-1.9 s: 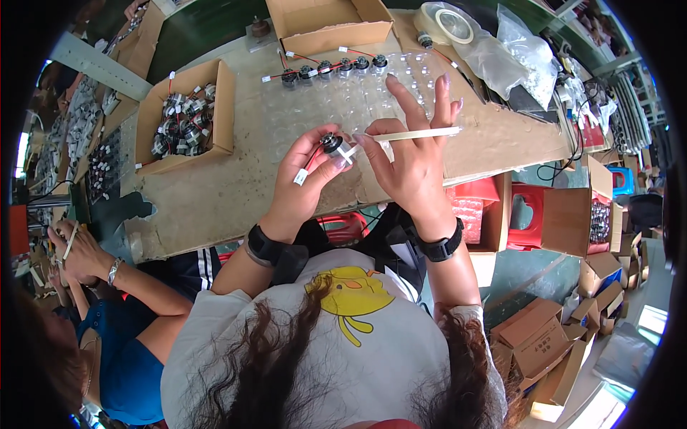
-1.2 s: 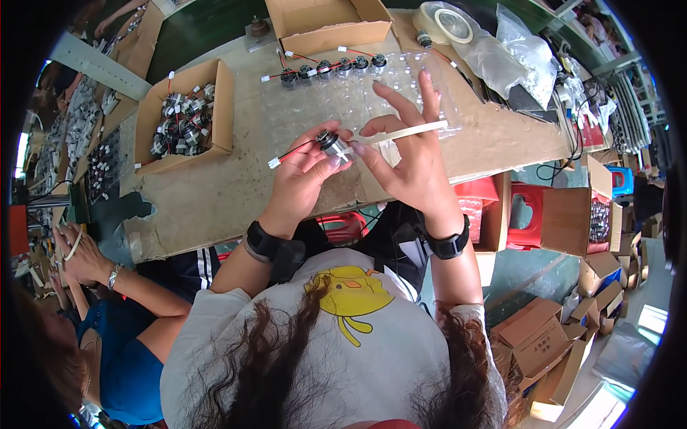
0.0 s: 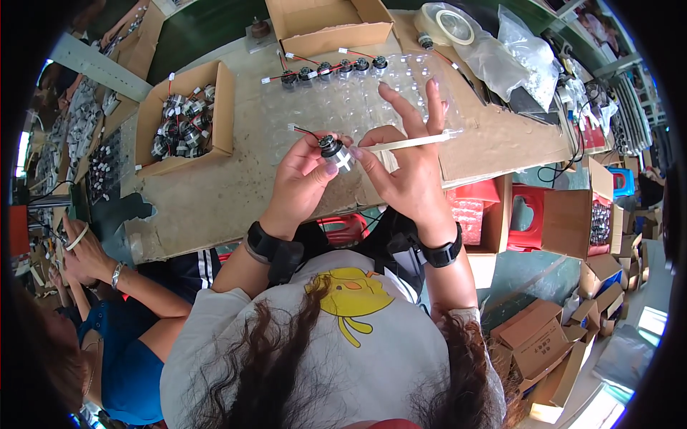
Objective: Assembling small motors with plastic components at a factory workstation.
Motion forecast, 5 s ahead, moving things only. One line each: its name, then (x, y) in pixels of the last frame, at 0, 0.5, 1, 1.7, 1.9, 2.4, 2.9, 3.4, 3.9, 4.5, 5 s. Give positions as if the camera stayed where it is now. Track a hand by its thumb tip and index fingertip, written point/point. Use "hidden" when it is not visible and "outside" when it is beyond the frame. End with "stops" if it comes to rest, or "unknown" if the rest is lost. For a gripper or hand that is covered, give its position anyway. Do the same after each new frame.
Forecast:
thin masking tape roll: (408, 142) (406, 146) (402, 152) (403, 151) (400, 139) (410, 149) (406, 147) (407, 145) (407, 139) (401, 145) (405, 156)
right hand: (362, 153)/(368, 143) (367, 157)/(366, 148) (358, 151)/(359, 140) (360, 148)/(363, 141) (360, 150)/(363, 143) (371, 142)/(379, 139) (366, 141)/(372, 135) (367, 142)/(371, 135) (365, 149)/(370, 140) (360, 159)/(364, 150) (363, 149)/(368, 144)

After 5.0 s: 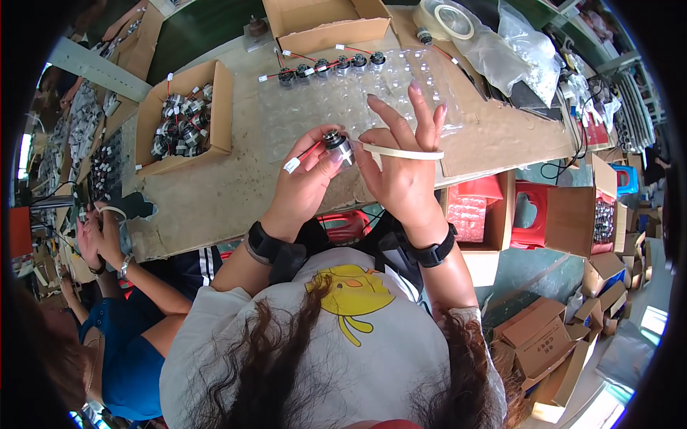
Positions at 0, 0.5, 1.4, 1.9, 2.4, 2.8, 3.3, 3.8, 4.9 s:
thin masking tape roll: (404, 152) (412, 133) (410, 153) (418, 151) (419, 166) (416, 164) (417, 158) (413, 159) (454, 164)
small motor with wire lead: (338, 146) (335, 148) (339, 148) (338, 151) (332, 151) (337, 150) (339, 150) (338, 150) (187, 117)
left hand: (336, 156)/(336, 128) (337, 160)/(334, 130) (334, 162)/(339, 124) (337, 168)/(341, 129) (334, 171)/(340, 126) (331, 171)/(339, 127) (337, 168)/(341, 129) (345, 169)/(338, 134) (200, 124)/(182, 107)
right hand: (361, 146)/(366, 140) (366, 149)/(371, 139) (366, 170)/(359, 150) (374, 166)/(371, 160) (365, 166)/(364, 159) (366, 177)/(362, 164) (369, 169)/(367, 160) (365, 164)/(363, 162) (421, 151)/(422, 150)

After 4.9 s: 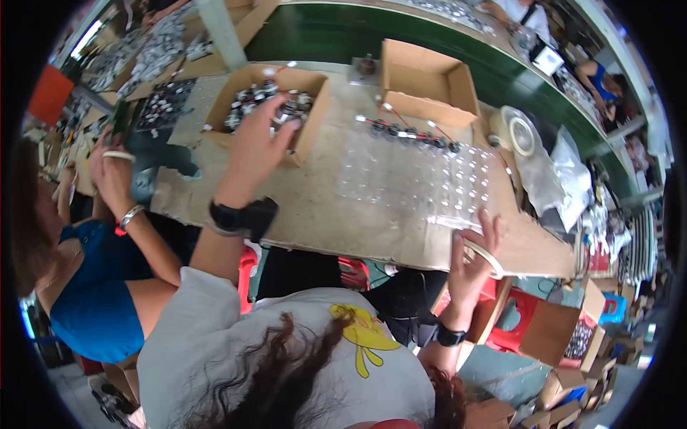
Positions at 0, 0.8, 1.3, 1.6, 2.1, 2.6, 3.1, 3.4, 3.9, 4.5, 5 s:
thin masking tape roll: (482, 257) (463, 256) (466, 253) (462, 255) (453, 253) (452, 251) (451, 248) (457, 247) (457, 237) stops
small motor with wire lead: (454, 148) hidden hidden (424, 215) (423, 214) (435, 213) (427, 213) (410, 199) (404, 209) (397, 215) (392, 207)
left hand: (292, 125)/(283, 101) (452, 155)/(453, 150) (465, 146)/(468, 142) (424, 212)/(431, 205) (412, 206)/(421, 200) (390, 242)/(400, 226) (421, 227)/(430, 201) (408, 206)/(415, 191) (411, 222)/(418, 201) (405, 228)/(410, 216) (403, 228)/(405, 221)
right hand: (461, 238)/(462, 238) (448, 231)/(452, 228) (449, 231)/(453, 227) (435, 239)/(446, 231) (419, 231)/(436, 215) (439, 227)/(451, 218) (440, 229)/(439, 219) (439, 230)/(437, 220) (429, 229)/(427, 218) (421, 235)/(422, 224) (423, 232)/(424, 222)

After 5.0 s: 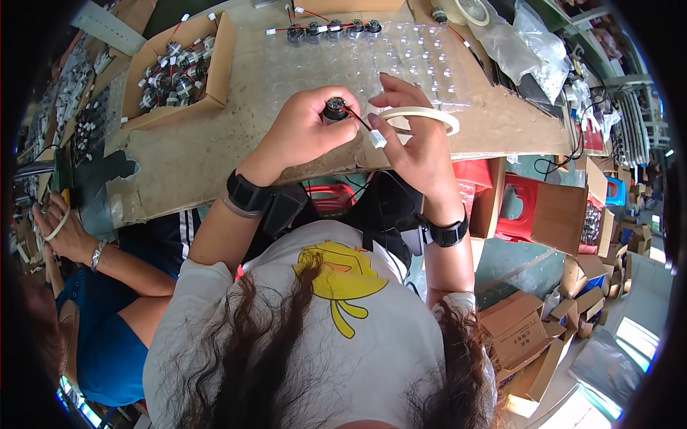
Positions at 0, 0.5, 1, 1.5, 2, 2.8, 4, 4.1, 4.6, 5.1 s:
thin masking tape roll: (419, 121) (421, 117) (419, 110) (416, 111) (416, 107) (426, 113) (409, 124) (411, 128) (420, 136) (407, 137)
small motor with wire lead: (335, 108) (348, 114) (352, 118) (352, 115) (349, 109) (347, 106) (348, 123) (355, 126) (369, 135) (367, 141)
left hand: (353, 126)/(354, 117) (335, 118)/(357, 97) (337, 126)/(363, 106) (353, 129)/(365, 110) (353, 121)/(359, 97) (345, 118)/(351, 94) (349, 135)/(356, 108) (351, 135)/(358, 106) (366, 149)/(370, 115) (367, 157)/(369, 127)
right hand: (379, 123)/(377, 112) (385, 123)/(380, 113) (381, 123)/(374, 118) (380, 126)/(375, 114) (378, 121)/(374, 109) (382, 103)/(388, 93) (369, 120)/(371, 106) (373, 123)/(374, 112) (385, 127)/(385, 125) (391, 132)/(381, 121)

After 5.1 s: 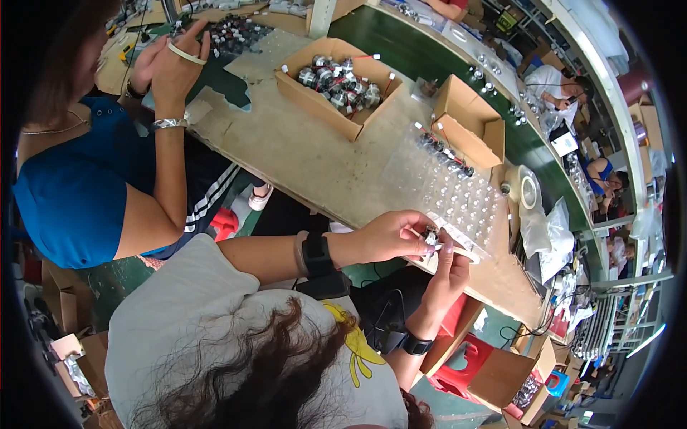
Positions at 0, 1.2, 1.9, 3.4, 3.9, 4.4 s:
thin masking tape roll: (455, 252) (464, 248) (477, 213) (465, 234) (472, 234) (464, 228)
small motor with wire lead: (432, 239) (431, 232) (426, 196) (415, 212) (411, 210) (411, 205)
left hand: (428, 248)/(436, 232) (422, 244)/(436, 221) (421, 199)/(436, 184) (410, 216)/(421, 201) (410, 224)/(419, 197) (408, 212)/(419, 193)
right hand: (450, 243)/(444, 233) (448, 238)/(444, 228) (450, 200)/(453, 195) (437, 210)/(439, 210) (441, 213)/(444, 212) (428, 222)/(433, 221)

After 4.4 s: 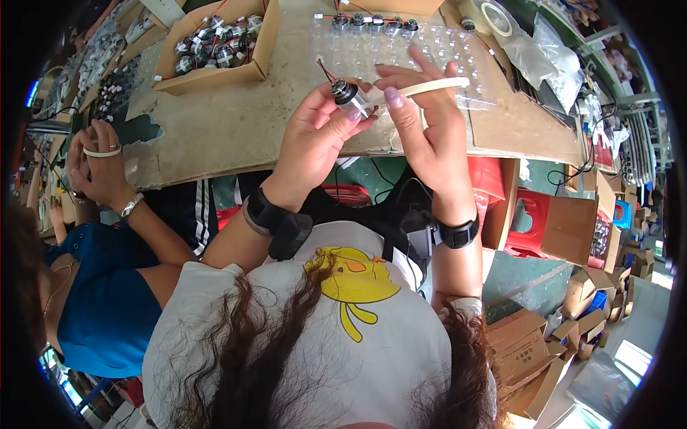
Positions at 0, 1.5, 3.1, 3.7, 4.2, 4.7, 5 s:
thin masking tape roll: (429, 88) (437, 107) (423, 100) (435, 98) (422, 103) (428, 97) (419, 113)
small motor with wire lead: (351, 99) (357, 115) (347, 109) stops
left hand: (350, 110)/(353, 80) (356, 130)/(360, 96) (351, 128)/(350, 85) (343, 123)/(341, 89) (348, 127)/(346, 94) (341, 124)/(349, 91) (344, 122)/(352, 91)
right hand: (381, 106)/(386, 102) (382, 96)/(381, 91) (370, 101)/(374, 90) (378, 108)/(389, 100) (369, 104)/(376, 101) (377, 100)/(379, 100) (369, 101)/(372, 93)

